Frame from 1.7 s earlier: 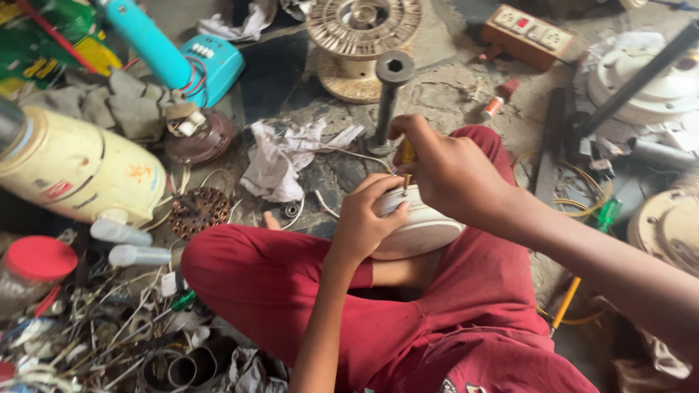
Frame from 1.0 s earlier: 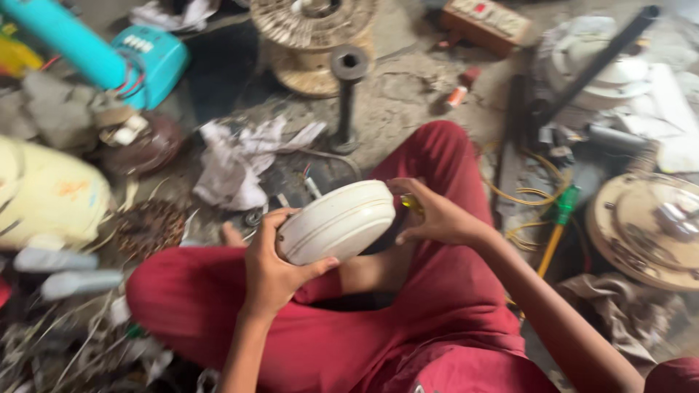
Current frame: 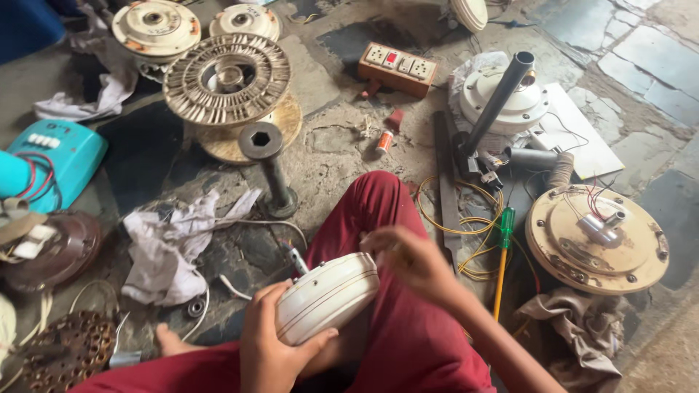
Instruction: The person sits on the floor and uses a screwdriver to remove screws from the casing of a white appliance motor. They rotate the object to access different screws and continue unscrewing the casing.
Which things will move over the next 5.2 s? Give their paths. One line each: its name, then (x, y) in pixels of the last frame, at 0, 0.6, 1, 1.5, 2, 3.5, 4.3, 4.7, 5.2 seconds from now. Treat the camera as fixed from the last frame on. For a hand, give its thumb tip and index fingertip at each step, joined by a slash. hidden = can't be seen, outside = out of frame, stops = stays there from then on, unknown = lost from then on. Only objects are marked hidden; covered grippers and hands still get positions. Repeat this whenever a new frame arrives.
white round fan motor: (328, 298) (346, 294) (342, 281) (339, 296) (331, 304) (324, 304) (323, 306) (330, 304) (333, 301)
yellow-handled screwdriver: (381, 226) (408, 193) (423, 175) (396, 270) (376, 266) (373, 268) (366, 274) (395, 273) (408, 274)
small metal screw: hidden (416, 139) (415, 152) (355, 253) (341, 267) (328, 271) (321, 277) (330, 274) (326, 267)
left hand: (331, 334)/(285, 288) (334, 314)/(298, 280) (352, 315)/(305, 267) (353, 323)/(304, 283) (353, 326)/(301, 288) (350, 313)/(311, 280) (352, 313)/(314, 282) (346, 308)/(312, 284) (328, 283)/(318, 276)
right hand: (386, 259)/(380, 236) (413, 142)/(419, 135) (424, 149)/(423, 146) (365, 249)/(360, 238) (353, 273)/(347, 262) (342, 281)/(347, 249) (333, 288)/(333, 252) (369, 256)/(374, 235) (396, 258)/(393, 240)

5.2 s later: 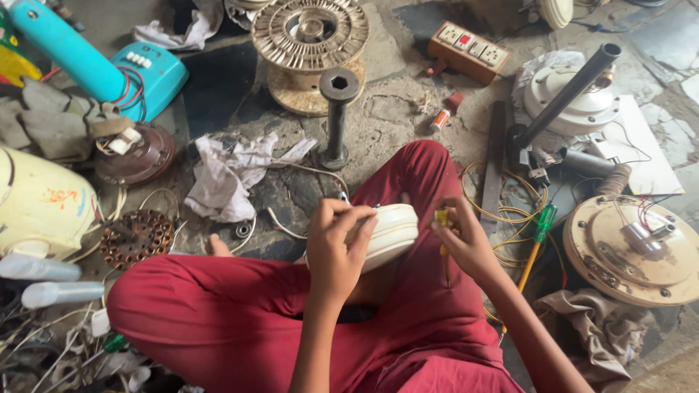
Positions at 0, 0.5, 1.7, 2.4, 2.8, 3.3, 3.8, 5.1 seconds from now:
yellow-handled screwdriver: (443, 240) (447, 226) (410, 188) (397, 185) (394, 184) (390, 187) (390, 186) (371, 168)
small metal screw: (378, 205) (376, 205) (371, 211) (372, 210) (373, 209) (371, 211) (371, 212) (364, 209)
left hand: (377, 220)/(369, 212) (378, 223)/(366, 212) (373, 220)/(373, 207) (375, 217)/(372, 207) (375, 215)/(372, 206) (374, 216)/(371, 205) (377, 219)/(370, 206) (386, 234)/(362, 202)
right hand: (435, 224)/(436, 207) (455, 218)/(458, 178) (427, 187)/(432, 153) (408, 186)/(412, 162) (407, 183)/(407, 160) (398, 186)/(397, 164) (380, 201)/(364, 173) (367, 188)/(347, 154)

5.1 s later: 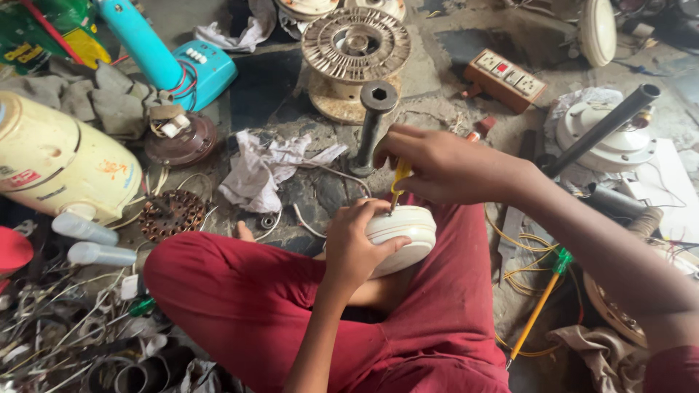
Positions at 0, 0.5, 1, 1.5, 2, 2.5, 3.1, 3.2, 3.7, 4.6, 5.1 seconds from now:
yellow-handled screwdriver: (401, 175) (393, 166) (389, 167) (389, 165) (389, 163) (387, 164) (386, 164) (388, 162) (389, 165) (393, 173) (395, 183)
left hand: (408, 241)/(388, 209) (408, 239)/(386, 204) (404, 236)/(381, 202) (403, 234)/(380, 201) (403, 233)/(380, 198) (403, 234)/(380, 199) (405, 231)/(380, 196) (405, 231)/(381, 197) stops
right hand: (396, 192)/(380, 160) (393, 179)/(367, 150) (385, 176)/(364, 151) (384, 170)/(367, 142) (381, 169)/(363, 142) (377, 172)/(372, 141) (377, 172)/(374, 148) (379, 172)/(378, 144) (382, 169)/(372, 150) (402, 183)/(387, 166) (410, 200)/(354, 158)

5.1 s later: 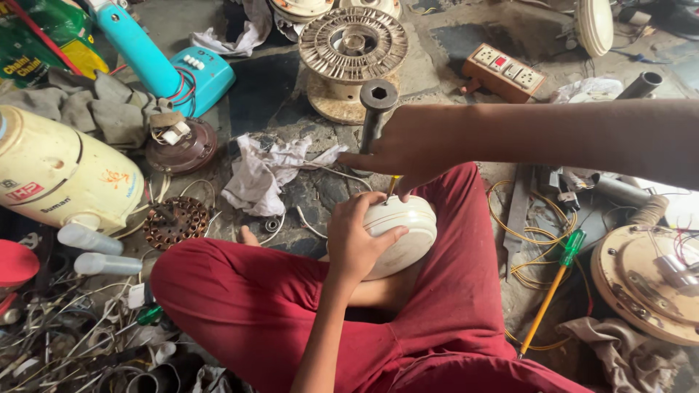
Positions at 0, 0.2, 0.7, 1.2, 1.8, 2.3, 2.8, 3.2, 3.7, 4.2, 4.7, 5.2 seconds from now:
yellow-handled screwdriver: (395, 178) (390, 182) (427, 174) (509, 185) (435, 205) (423, 219) (424, 219) (426, 219) (422, 219) (433, 169) (411, 156) (399, 153)
left hand: (406, 229)/(384, 197) (405, 228)/(383, 197) (399, 228)/(377, 197) (401, 222)/(381, 192) (389, 219)/(389, 196) (380, 218)/(384, 213) (381, 218)/(385, 216) (378, 217)/(384, 218) (372, 213)/(382, 206) (389, 218)/(385, 190) stops
right hand: (411, 195)/(354, 154) (390, 177)/(329, 171) (430, 188)/(397, 84) (474, 193)/(430, 180) (410, 205)/(387, 204) (404, 216)/(389, 222) (406, 219)/(385, 220) (407, 222)/(382, 217) (405, 224)/(389, 216) (449, 169)/(465, 120) (417, 155)/(412, 94) (401, 152)/(400, 90)

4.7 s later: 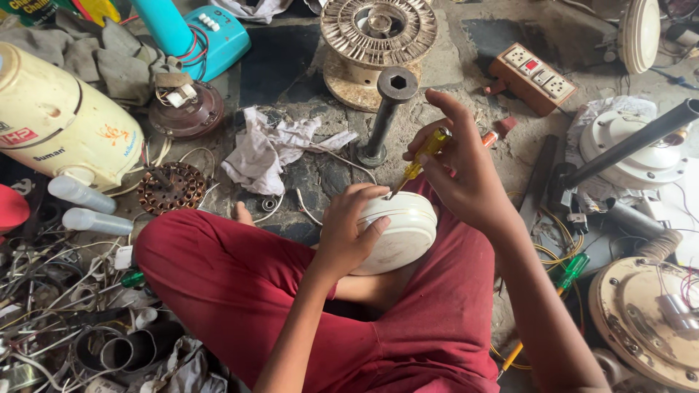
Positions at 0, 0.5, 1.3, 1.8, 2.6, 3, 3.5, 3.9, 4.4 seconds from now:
yellow-handled screwdriver: (418, 164) (406, 159) (402, 158) (400, 158) (394, 160) (399, 158) (382, 174) (380, 193) (395, 182)
left hand: (386, 221)/(383, 192) (385, 221)/(382, 194) (386, 220)/(381, 194) (385, 221)/(381, 196) (385, 222)/(380, 196) (384, 214)/(379, 195) (382, 201)/(377, 195) stops
right hand: (425, 162)/(430, 96) (408, 157)/(417, 90) (399, 154)/(412, 90) (397, 153)/(406, 95) (395, 165)/(365, 125) (394, 164)/(371, 119) (391, 169)/(365, 153) (385, 184)/(349, 172) (407, 178)/(377, 156)

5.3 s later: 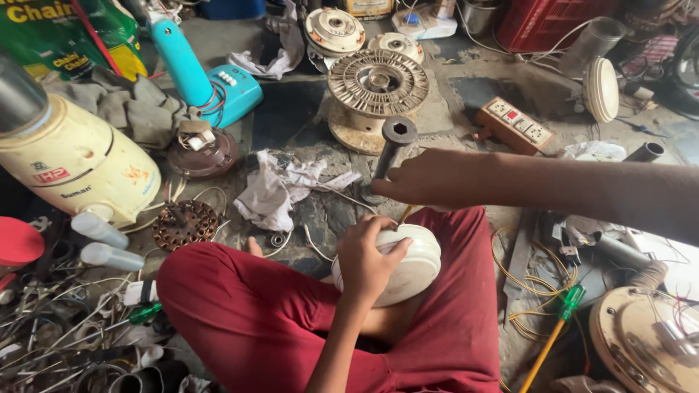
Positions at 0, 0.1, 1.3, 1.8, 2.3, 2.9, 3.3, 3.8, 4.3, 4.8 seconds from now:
yellow-handled screwdriver: (408, 210) (402, 213) (403, 216) (404, 220) (414, 206) (403, 180) (412, 175) (417, 175) (414, 222) (403, 195)
right hand: (420, 204)/(382, 190) (411, 200)/(387, 190) (414, 218)/(393, 205) (412, 216)/(391, 201) (419, 207)/(383, 168) (406, 219)/(386, 217) (415, 217)/(397, 212) (408, 220)/(399, 210) (423, 219)/(410, 198) (408, 232)/(391, 223)

